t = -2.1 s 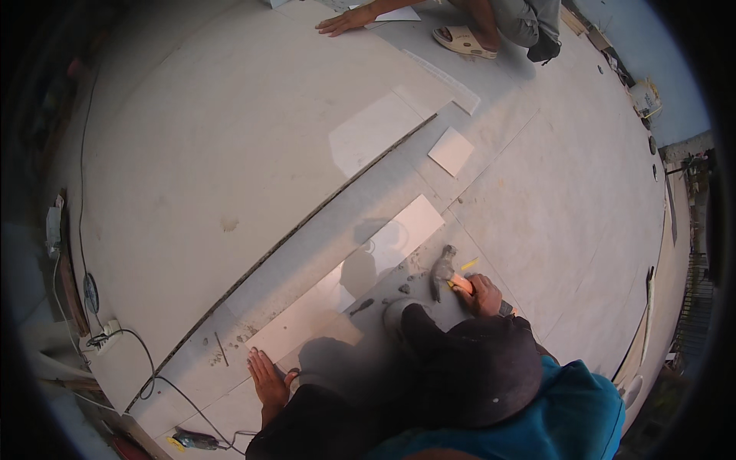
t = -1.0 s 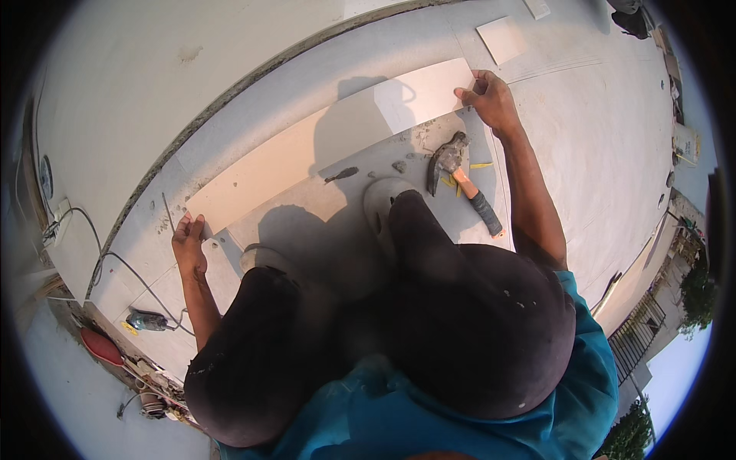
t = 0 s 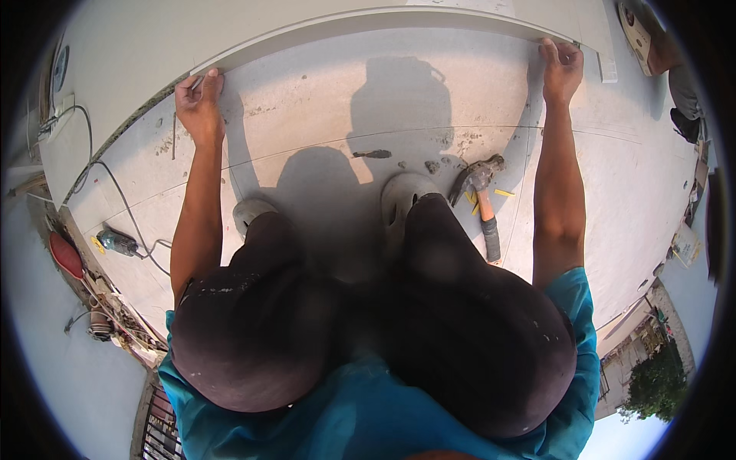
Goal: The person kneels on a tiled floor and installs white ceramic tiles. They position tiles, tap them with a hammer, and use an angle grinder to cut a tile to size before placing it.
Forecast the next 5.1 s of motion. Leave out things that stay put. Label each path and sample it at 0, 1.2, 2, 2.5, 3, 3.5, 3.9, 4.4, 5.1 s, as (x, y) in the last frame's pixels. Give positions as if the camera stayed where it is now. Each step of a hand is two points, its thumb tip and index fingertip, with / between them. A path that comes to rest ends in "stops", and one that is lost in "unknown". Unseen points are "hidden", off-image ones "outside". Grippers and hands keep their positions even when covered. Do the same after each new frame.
long white ceramic tile strip: (385, 20) (413, 7) (412, 12) (402, 18) (387, 21) (388, 17) (388, 19) (400, 26) (410, 37)
left hand: (213, 73)/(200, 76) (227, 48)/(225, 58) (221, 54)/(218, 61) (216, 60)/(212, 65) (206, 68)/(204, 71) (205, 66)/(204, 71) (208, 66)/(206, 69) (215, 64)/(214, 66) (219, 64)/(220, 66)
right hand: (545, 41)/(555, 44) (568, 46)/(573, 49) (571, 45)/(574, 48) (568, 45)/(569, 47) (562, 40)/(563, 44) (560, 39)/(561, 42) (560, 39)/(562, 43) (565, 46)/(567, 48) (577, 55)/(576, 56)

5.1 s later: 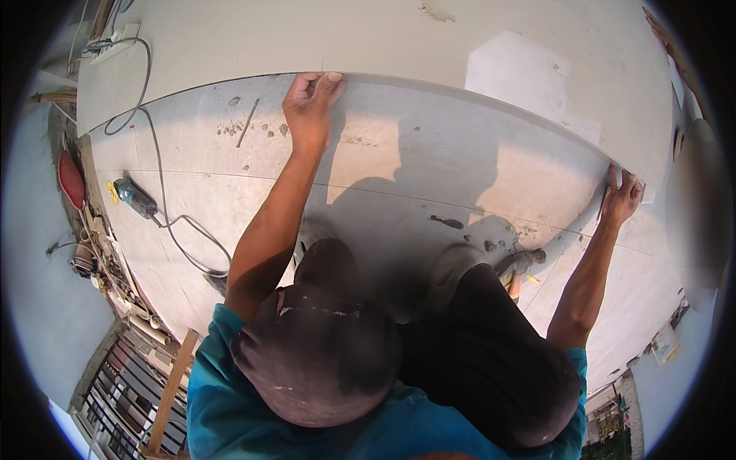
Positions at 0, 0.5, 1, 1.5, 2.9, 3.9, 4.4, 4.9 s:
long white ceramic tile strip: (495, 103) (489, 101) (501, 98) (495, 96) (497, 96) (497, 93) (493, 86) (493, 87)
left hand: (333, 72)/(330, 73) (332, 72)/(330, 71) (336, 61)/(334, 69) (331, 71)/(331, 71) (334, 70)/(331, 72) (357, 66)/(351, 68) (337, 65)/(334, 65) (345, 61)/(342, 66)

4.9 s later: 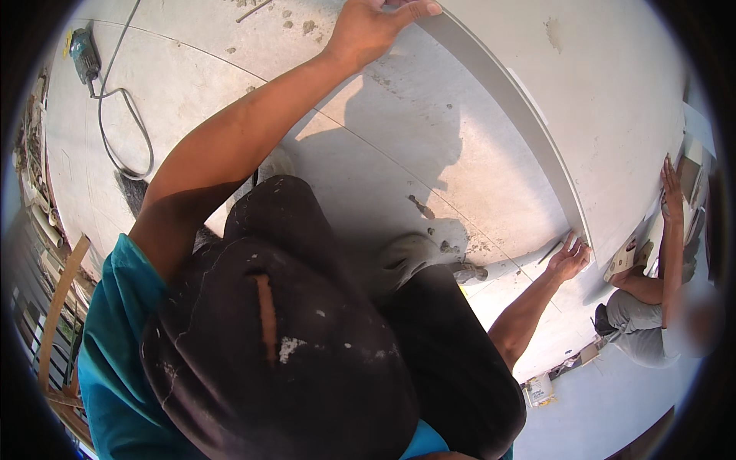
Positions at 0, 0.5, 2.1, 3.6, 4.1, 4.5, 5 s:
long white ceramic tile strip: (523, 113) (513, 127) hidden hidden hidden hidden hidden
left hand: (439, 4)/(424, 6) (414, 22)/(403, 22) unknown

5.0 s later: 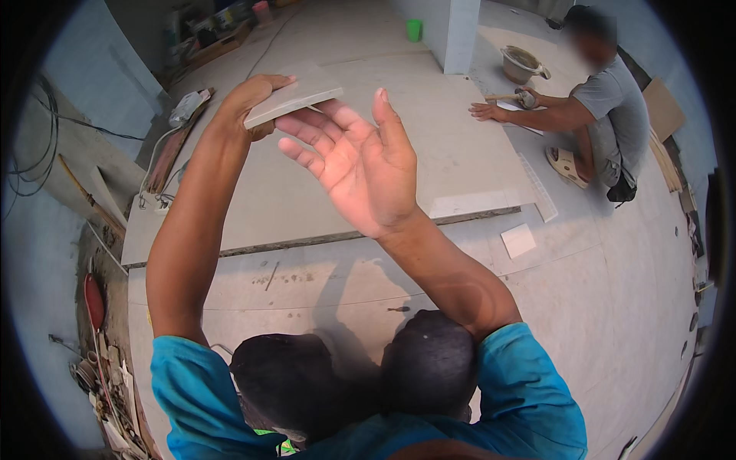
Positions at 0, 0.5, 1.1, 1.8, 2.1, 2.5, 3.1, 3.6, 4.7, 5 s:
long white ceramic tile strip: (301, 87) (302, 85) (304, 88) (304, 86) (304, 84) (304, 85) (293, 108) (292, 144) (175, 173) (130, 202)
left hand: (288, 74)/(295, 87) (295, 72)/(303, 83) (296, 76)/(304, 86) (293, 75)/(299, 87) (292, 71)/(298, 83) (296, 70)/(302, 84) (294, 117)/(285, 112) (272, 102)/(269, 89) (150, 170)/(154, 163) (126, 209)/(137, 211)
right hand: (391, 87)/(310, 92) (397, 87)/(311, 96) (394, 88)/(312, 94) (391, 92)/(310, 99) (391, 90)/(311, 98) (392, 90)/(314, 98) (370, 107)/(334, 128) (335, 62)/(297, 86) (201, 182)/(204, 167) (160, 220)/(172, 213)

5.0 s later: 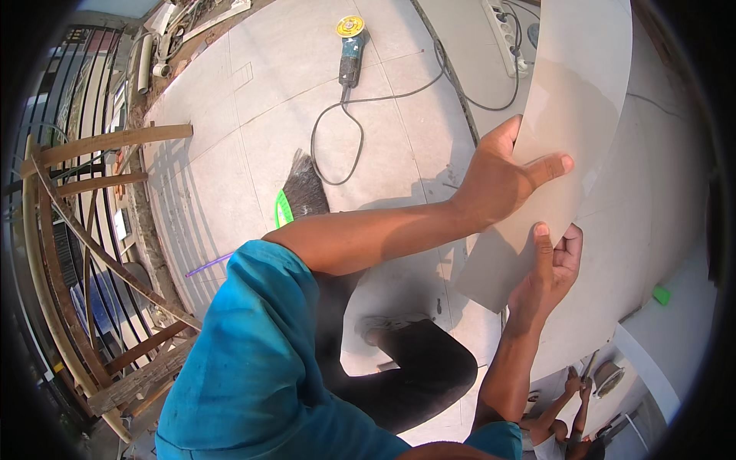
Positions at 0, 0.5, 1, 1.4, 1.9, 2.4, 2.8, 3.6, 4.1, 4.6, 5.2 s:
long white ceramic tile strip: (566, 121) (327, 63) (216, 43) (197, 44) (197, 58) (199, 68) (202, 66) (207, 65) (207, 62) (201, 55) (205, 55)
teal angle grinder with yellow disc: (351, 54) (351, 54) (351, 54) (351, 54) (351, 54) (351, 54) hidden hidden (372, 34) (360, 33) outside
left hand: (564, 157)/(553, 140) (292, 45)/(296, 87) outside/(205, 29) (194, 22)/(192, 50) (195, 47)/(192, 68) (205, 60)/(201, 77) (208, 60)/(205, 75) (211, 63)/(207, 82) (210, 71)/(212, 83) (202, 71)/(208, 74) (203, 64)/(202, 78)
right hand: (543, 224)/(548, 218) (322, 100)/(342, 103) outside outside outside (188, 6)/(184, 10) outside/(186, 0) outside (403, 63)/(429, 70) (359, 75)/(394, 62) outside

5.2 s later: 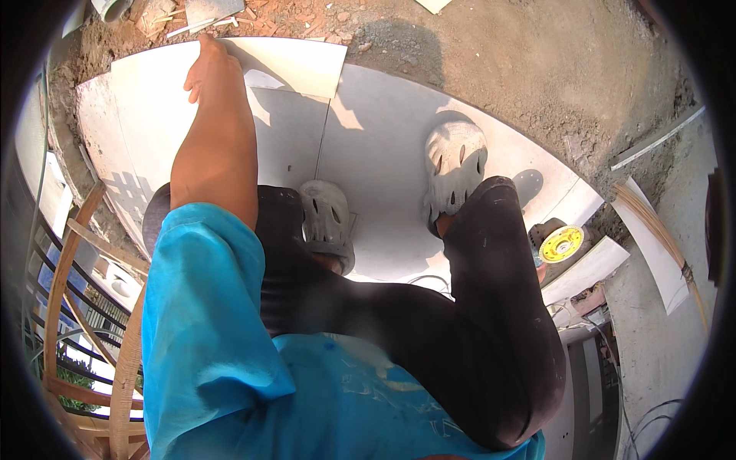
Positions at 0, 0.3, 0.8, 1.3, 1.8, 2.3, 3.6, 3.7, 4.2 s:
long white ceramic tile strip: (224, 67) (249, 72) (317, 72) (317, 72) (317, 72) (317, 72) (317, 72) (317, 72) hidden
teal angle grinder with yellow disc: (552, 253) (587, 177) (579, 91) (558, 62) (508, 12) (517, 9) outside outside (359, 35)
left hand: (207, 36)/(200, 79) (210, 48)/(197, 93) (208, 32)/(197, 88) (487, 70)/(424, 47) (539, 117)/(486, 68) (530, 118)/(487, 66) (550, 91)/(507, 49) (546, 96)/(505, 53) (413, 61)/(384, 47)
right hand: (522, 243)/(550, 243) (574, 178)/(591, 161) (560, 82)/(576, 69) (532, 67)/(529, 40) (463, 24)/(461, 13) (484, 18)/(481, 11) (487, 67)/(485, 27) (487, 65)/(483, 25) (400, 99)/(397, 36)

